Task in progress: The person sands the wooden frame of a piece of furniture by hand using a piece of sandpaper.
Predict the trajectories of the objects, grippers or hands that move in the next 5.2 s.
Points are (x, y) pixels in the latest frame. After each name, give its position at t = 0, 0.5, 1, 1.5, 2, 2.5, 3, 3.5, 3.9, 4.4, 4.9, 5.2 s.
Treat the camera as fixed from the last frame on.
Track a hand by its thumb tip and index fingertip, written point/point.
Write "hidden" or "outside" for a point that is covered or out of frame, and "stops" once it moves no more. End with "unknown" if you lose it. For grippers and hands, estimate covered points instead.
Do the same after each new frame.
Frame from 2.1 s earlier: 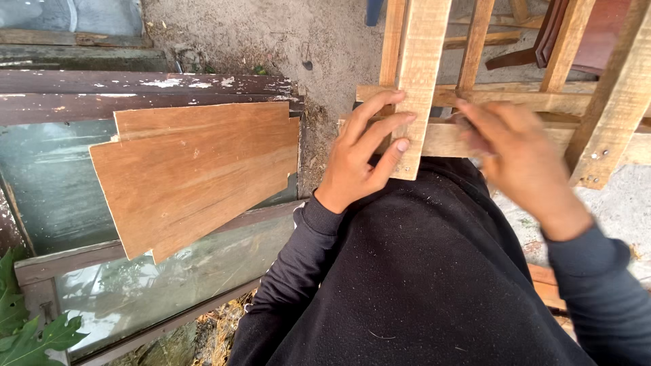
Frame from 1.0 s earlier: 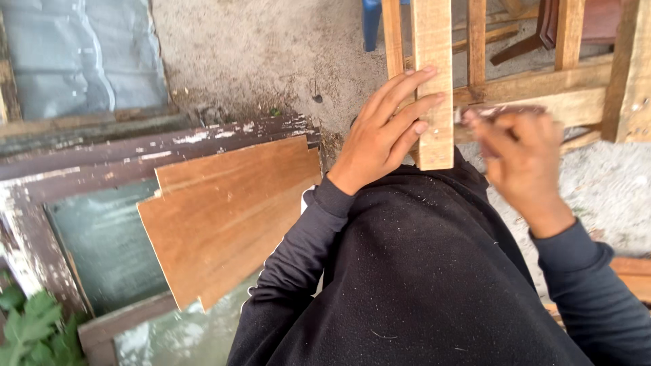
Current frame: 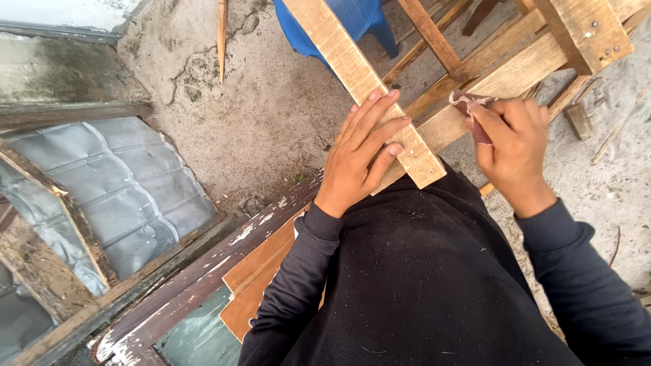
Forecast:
folded reddish-brown sandpaper: (476, 114) (420, 157) (404, 161) (365, 177) (366, 181) (382, 186) (383, 194) (391, 191) (400, 191) (381, 203) (396, 188) (386, 199)
left hand: (401, 147)/(406, 122) (390, 105)/(405, 85) (380, 108)/(398, 94) (380, 129)/(406, 115) (384, 133)/(409, 116) (374, 136)/(412, 121) (380, 140)/(412, 162) (389, 155)/(423, 163) (391, 169)/(432, 169) (390, 174)/(433, 171) (392, 175)/(435, 153) (416, 166)/(400, 135)
right hand: (470, 120)/(469, 109) (415, 170)/(405, 146) (396, 188)/(387, 155) (363, 187)/(369, 167) (344, 194)/(349, 169) (378, 178)/(387, 175) (373, 198)/(379, 194) (386, 194)/(388, 188) (395, 185)/(393, 186) (377, 196)/(380, 198) (392, 184)/(391, 185) (379, 193)/(382, 196)

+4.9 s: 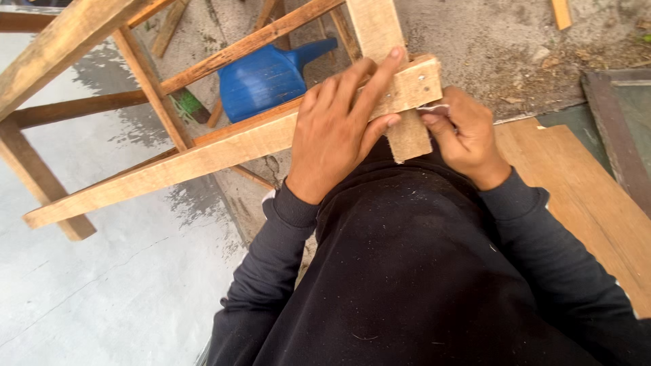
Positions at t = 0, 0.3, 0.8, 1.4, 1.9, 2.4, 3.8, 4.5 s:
folded reddish-brown sandpaper: (434, 110) (440, 130) (438, 110) (443, 116) (436, 112) (439, 127) (402, 152) (388, 141)
left hand: (402, 121)/(390, 64) (399, 91)/(361, 96) (401, 90)/(358, 97) (414, 120)/(356, 96) (407, 99)/(362, 93) (390, 85)/(365, 97) (382, 73)/(361, 88) (381, 87)/(364, 84)
right hand: (427, 115)/(427, 115) (428, 135)/(434, 132) (426, 115)/(431, 113) (434, 116)/(436, 120) (431, 122)/(432, 122) (431, 132)/(431, 124) (411, 152)/(412, 150) (406, 135)/(400, 136)

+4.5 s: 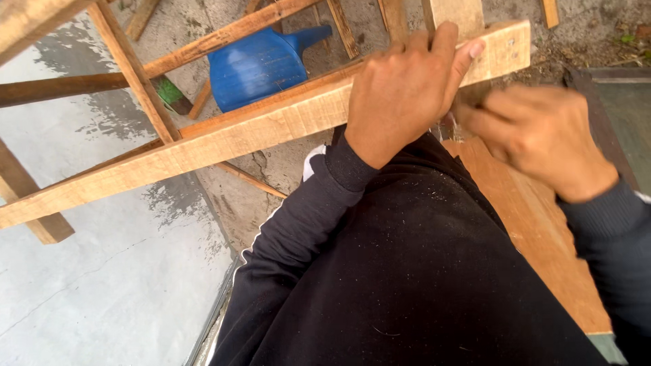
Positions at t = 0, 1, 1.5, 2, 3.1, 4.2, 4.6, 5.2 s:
folded reddish-brown sandpaper: (453, 120) (460, 122) (450, 142) (459, 146) (512, 145) (450, 107) (422, 128) (465, 101)
left hand: (473, 52)/(438, 53) (474, 56)/(437, 61) (475, 57)/(445, 50) (478, 57)/(447, 41) (486, 89)/(503, 48) (425, 75)/(436, 58) (418, 59)/(423, 34) (404, 80)/(393, 55)
right hand: (476, 113)/(467, 115) (483, 116)/(472, 112) (481, 140)/(470, 140) (468, 152)/(461, 145) (519, 139)/(513, 135) (465, 126)/(455, 120) (454, 143)/(434, 125) (447, 133)/(445, 130)

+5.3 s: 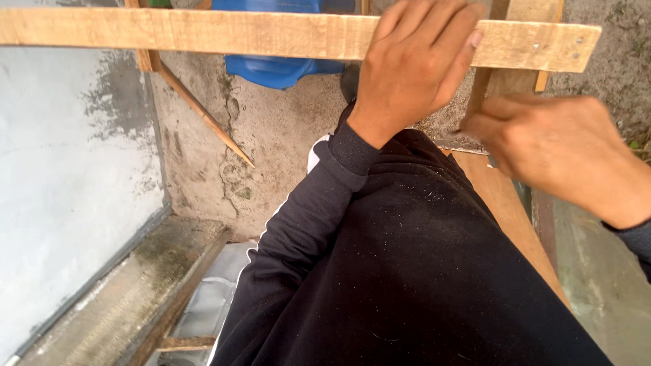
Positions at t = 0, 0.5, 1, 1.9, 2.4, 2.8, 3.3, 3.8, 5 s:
folded reddish-brown sandpaper: (470, 132) (472, 92) (498, 61) (469, 91) (469, 106) (491, 101) (486, 97) (489, 111) (487, 152)
left hand: (472, 35)/(472, 6) (466, 30)/outside (455, 34)/outside (459, 29)/outside (457, 25)/outside (466, 23)/outside (462, 31)/(466, 9) (529, 62)/(562, 11) (529, 65)/(556, 24)
right hand: (488, 113)/(476, 116) (494, 105)/(486, 101) (476, 119)/(455, 102) (468, 127)/(456, 125) (486, 145)/(460, 136) (474, 115)/(474, 119) (498, 120)/(491, 111) (488, 123)/(496, 119) (484, 156)/(479, 147)

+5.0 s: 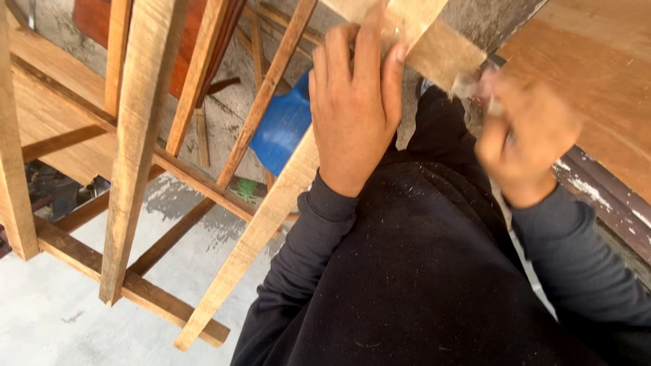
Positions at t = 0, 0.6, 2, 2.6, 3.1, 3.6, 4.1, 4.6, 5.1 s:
folded reddish-brown sandpaper: (480, 91) (449, 105) (454, 54) outside (375, 11) (371, 63) (311, 122) (288, 164) (283, 181)
left hand: (400, 46)/(377, 11) (394, 51)/(368, 18) (377, 48)/(362, 14) (306, 91)/(301, 86) (280, 143)/(278, 134) (289, 178)/(277, 153) (261, 223)/(254, 202) (251, 229)/(245, 213) (254, 220)/(247, 201)
right hand: (482, 96)/(468, 97) (454, 108)/(438, 103) (463, 67)/(452, 54) (429, 16)/(411, 3) (373, 55)/(353, 26) (356, 78)/(359, 58) (329, 151)/(324, 144) (297, 194)/(290, 153) (281, 199)/(267, 153)

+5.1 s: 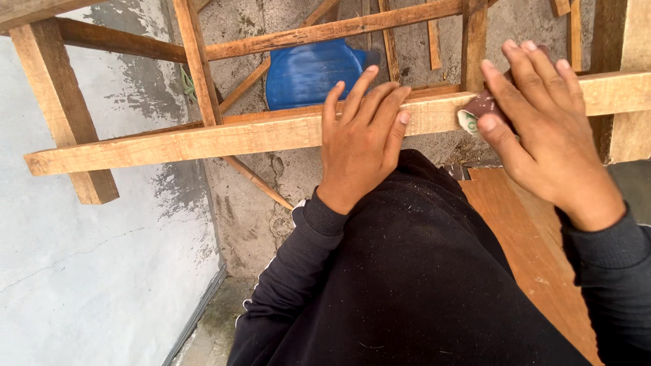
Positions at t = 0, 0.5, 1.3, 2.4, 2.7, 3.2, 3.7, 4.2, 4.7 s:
folded reddish-brown sandpaper: (486, 108) (456, 116) (426, 132) (338, 142) (327, 144) (311, 147) hidden hidden hidden
left hand: (405, 113)/(404, 91) (433, 108)/(428, 79) (396, 104)/(391, 82) (250, 133)/(245, 105) (246, 135)/(240, 107) (241, 130)/(240, 108) (219, 137)/(209, 109) (181, 152)/(180, 122) (117, 158)/(114, 129)
right hand: (486, 119)/(485, 71) (455, 112)/(476, 52) (421, 105)/(430, 87) (322, 129)/(330, 112) (297, 128)/(304, 111) (297, 120)/(312, 112) (284, 128)/(291, 111) (210, 137)/(227, 124) (171, 145)/(192, 136)

